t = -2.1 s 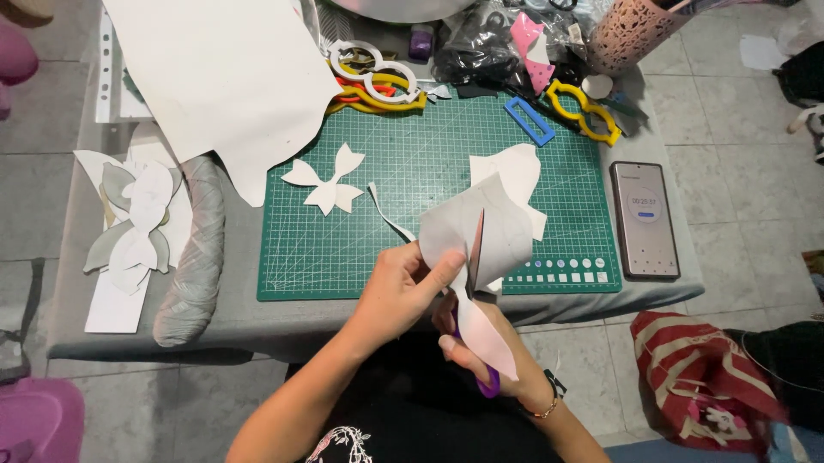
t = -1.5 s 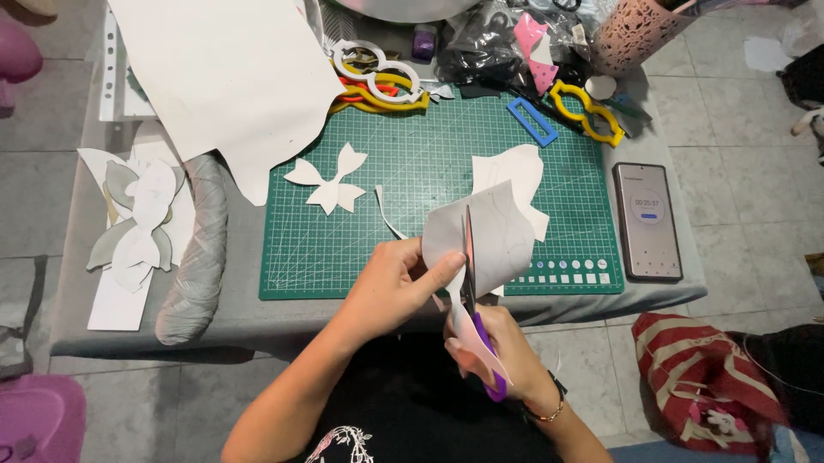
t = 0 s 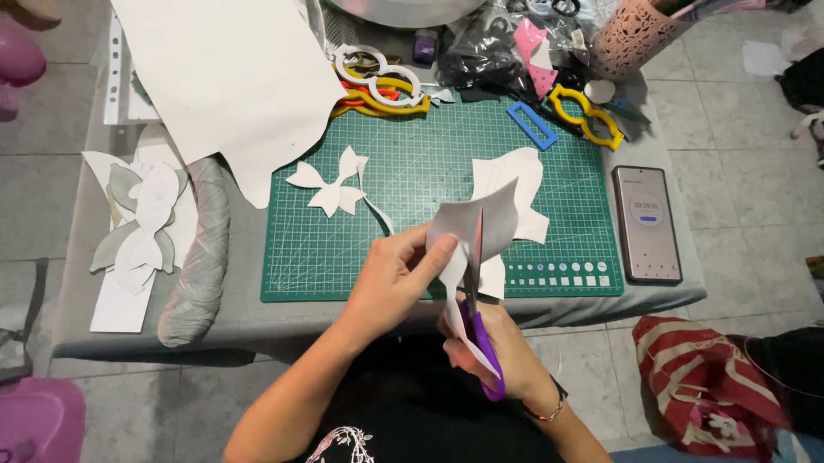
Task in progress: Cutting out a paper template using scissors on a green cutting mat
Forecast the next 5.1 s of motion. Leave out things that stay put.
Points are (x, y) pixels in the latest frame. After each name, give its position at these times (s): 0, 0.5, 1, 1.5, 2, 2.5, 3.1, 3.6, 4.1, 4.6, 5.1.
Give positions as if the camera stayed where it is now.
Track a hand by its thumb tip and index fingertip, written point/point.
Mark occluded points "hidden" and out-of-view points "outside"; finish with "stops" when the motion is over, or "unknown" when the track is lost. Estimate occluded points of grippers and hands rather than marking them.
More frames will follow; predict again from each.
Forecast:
white double-leaf bow cutout: (452, 296) (449, 306) (444, 310) (437, 316) (435, 319) (433, 328) (429, 331) (423, 329) (424, 330) (434, 318) (429, 309)
white sheet piece with traced outlines: (482, 224) (500, 247) (503, 252) (506, 261) (504, 264) (506, 271) (504, 272) (502, 274) (501, 272) (498, 264) (490, 257)
left hand: (452, 243)/(439, 272) (458, 254)/(441, 283) (457, 256)/(435, 283) (456, 250)/(458, 269) (455, 251)/(446, 277) (461, 263)/(443, 290) (459, 253)/(462, 277) (458, 257)/(453, 282) (459, 257)/(457, 280) (461, 256)/(464, 280) (454, 250)/(464, 265)
right hand: (447, 340)/(466, 342) (443, 340)/(446, 331) (438, 336)/(472, 343) (438, 338)/(467, 338) (450, 337)/(475, 340) (455, 345)/(473, 340) (462, 348)/(488, 342) (465, 350)/(486, 337) (463, 346)/(490, 338) (444, 321)/(449, 332) (436, 313)/(438, 323)

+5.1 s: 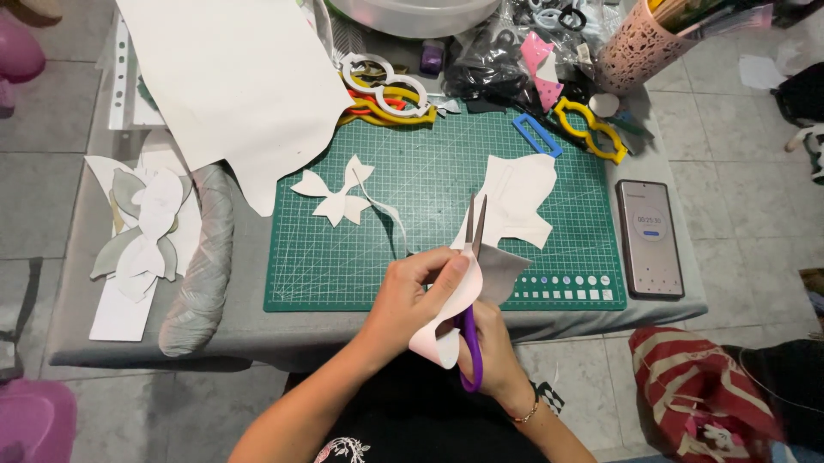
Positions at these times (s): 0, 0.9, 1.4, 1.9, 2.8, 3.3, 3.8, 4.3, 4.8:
purple-handled scissors: (469, 306) (575, 223) (511, 328) (531, 340) (550, 370) (584, 358) (604, 325) (570, 308) (542, 250)
white double-leaf bow cutout: (435, 322) (378, 228) (461, 281) (492, 296) (541, 332) (477, 305) (385, 223) (321, 163) (321, 163)
white sheet piece with traced outlines: (500, 271) (484, 243) (494, 236) (494, 236) (494, 236) (494, 236) (494, 236) (487, 237) (471, 228)
left hand: (462, 262)/(471, 277) (373, 193)/(375, 190) (487, 276)/(484, 280) (527, 296)/(522, 307) (566, 335)/(556, 342) (496, 293)/(497, 307) (398, 200)/(410, 199) (466, 265)/(451, 253) (473, 224)/(447, 257)
right hand: (441, 324)/(443, 334) (524, 237)/(533, 251) (496, 397)/(496, 373) (515, 387)/(508, 376) (513, 388)/(520, 399) (540, 350)/(543, 371) (555, 324)/(564, 346) (525, 318)/(537, 336) (485, 263)/(505, 267)

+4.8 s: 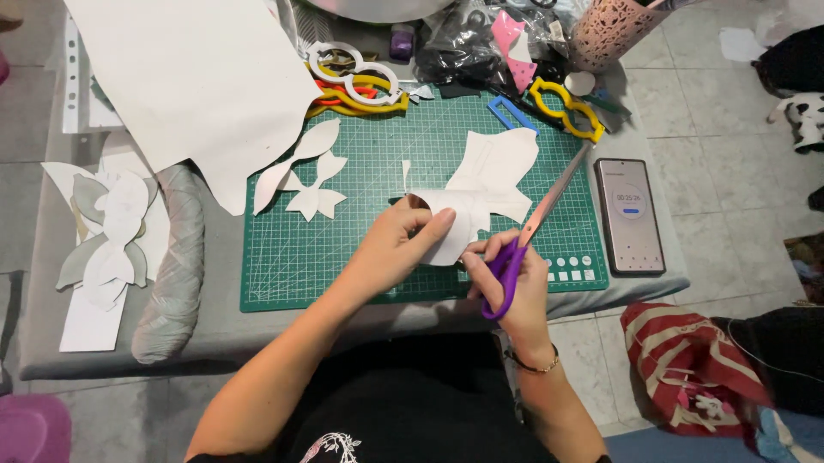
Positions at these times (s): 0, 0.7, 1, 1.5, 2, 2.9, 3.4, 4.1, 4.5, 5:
purple-handled scissors: (524, 239) (474, 311) (465, 298) (463, 292) stops
white sheet piece with traced outlines: (448, 223) (422, 212) (426, 218) (429, 220) (435, 217) (410, 207) (415, 208) stops
left hand: (452, 217)/(429, 252) (435, 223)/(404, 249) (442, 236)/(417, 261) (444, 245)/(416, 272) (442, 248)/(448, 232) (448, 256)/(416, 220) (444, 249)/(409, 219) (449, 254)/(404, 222) (445, 256)/(408, 189) (438, 255)/(403, 184)
right hand: (468, 256)/(488, 259) (466, 377)/(465, 360) (455, 356)/(459, 341) (447, 350)/(456, 334) (446, 349)/(460, 335) (447, 348)/(442, 331) (446, 347)/(450, 338) (451, 348)/(453, 335) (451, 350)/(437, 331) (447, 347)/(455, 338)

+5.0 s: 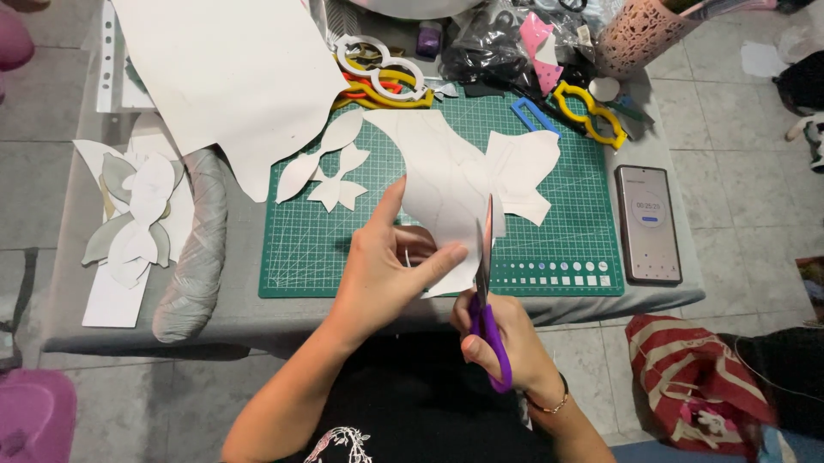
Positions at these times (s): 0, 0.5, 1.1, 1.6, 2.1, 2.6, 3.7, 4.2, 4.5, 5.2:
white sheet piece with traced outlines: (449, 197) (461, 201) (464, 203) (465, 203) (470, 213) (469, 218) (479, 225) (483, 228) (485, 229) (472, 228)
left hand: (461, 250)/(429, 178) (467, 256)/(438, 179) (464, 251)/(453, 194) (465, 253)/(448, 187) (464, 254)/(446, 189) (462, 259)/(448, 190) (464, 265)/(462, 192) (464, 266)/(465, 192) (467, 267)/(468, 192) (463, 247)/(446, 265)
right hand: (467, 341)/(471, 334) (471, 345)/(464, 331) (468, 347)/(470, 333) (468, 342)/(476, 332) (471, 347)/(474, 339) (470, 347)/(484, 341) (482, 350)/(485, 336) (481, 351)/(492, 336) (480, 348)/(498, 337) (457, 328)/(475, 327)

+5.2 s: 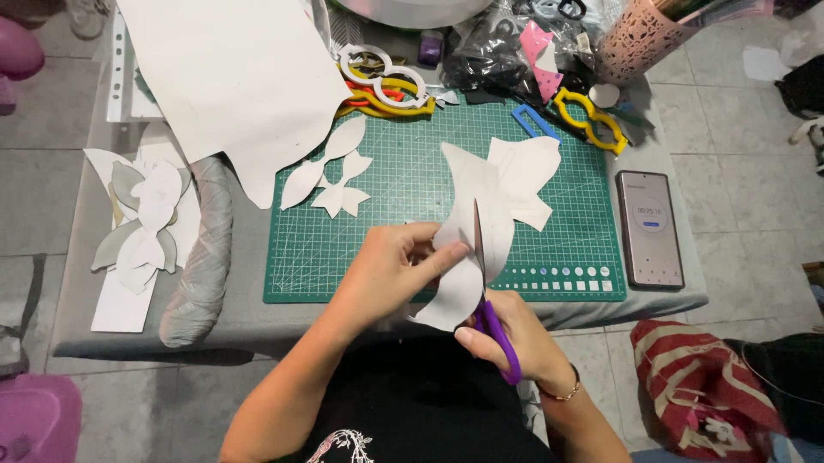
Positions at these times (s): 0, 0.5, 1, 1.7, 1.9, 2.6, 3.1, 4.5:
white sheet piece with traced outlines: (471, 231) (465, 233) (465, 233) (464, 233) (465, 235) (469, 239) (466, 239) (463, 255)
left hand: (463, 250)/(446, 269) (460, 254)/(430, 281) (457, 254)/(436, 277) (462, 221)/(439, 237) (462, 224)/(434, 250) (463, 242)/(454, 262) (460, 244)/(452, 261) (468, 245)/(436, 277)
right hand: (458, 331)/(476, 330) (452, 335)/(445, 323) (454, 333)/(468, 332) (456, 335)/(466, 335) (454, 333)/(459, 335) (444, 325)/(450, 322) (445, 326)/(462, 330) (453, 331)/(452, 335)

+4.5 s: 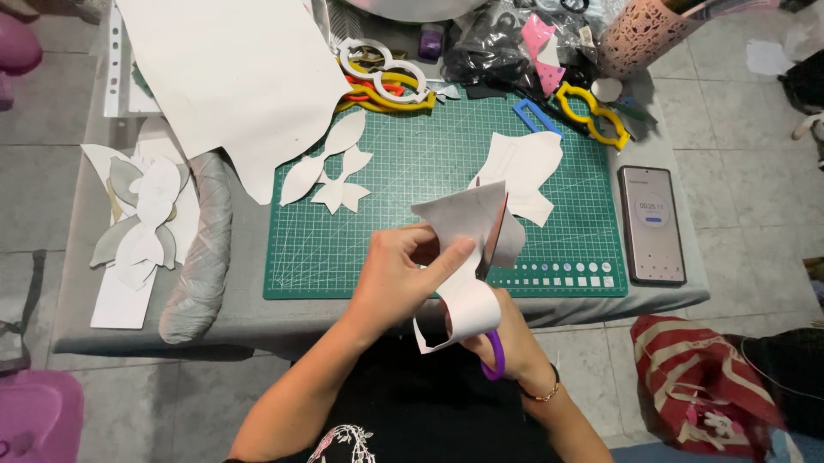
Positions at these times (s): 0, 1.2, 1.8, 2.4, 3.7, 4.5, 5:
white sheet piece with traced outlines: (466, 255) (462, 266) (464, 270) (469, 266) (466, 272) stops
left hand: (472, 245)/(439, 277) (468, 255)/(431, 278) (469, 252)/(422, 278) (471, 252)/(417, 274) (468, 249)/(428, 278) (476, 250)/(482, 260) (479, 236)/(464, 263)
right hand: (456, 331)/(455, 335) (465, 322)/(489, 324) (460, 326)/(486, 326) (461, 329)/(484, 330) (471, 334)/(503, 333) (454, 318)/(464, 346) (451, 303)/(458, 324)

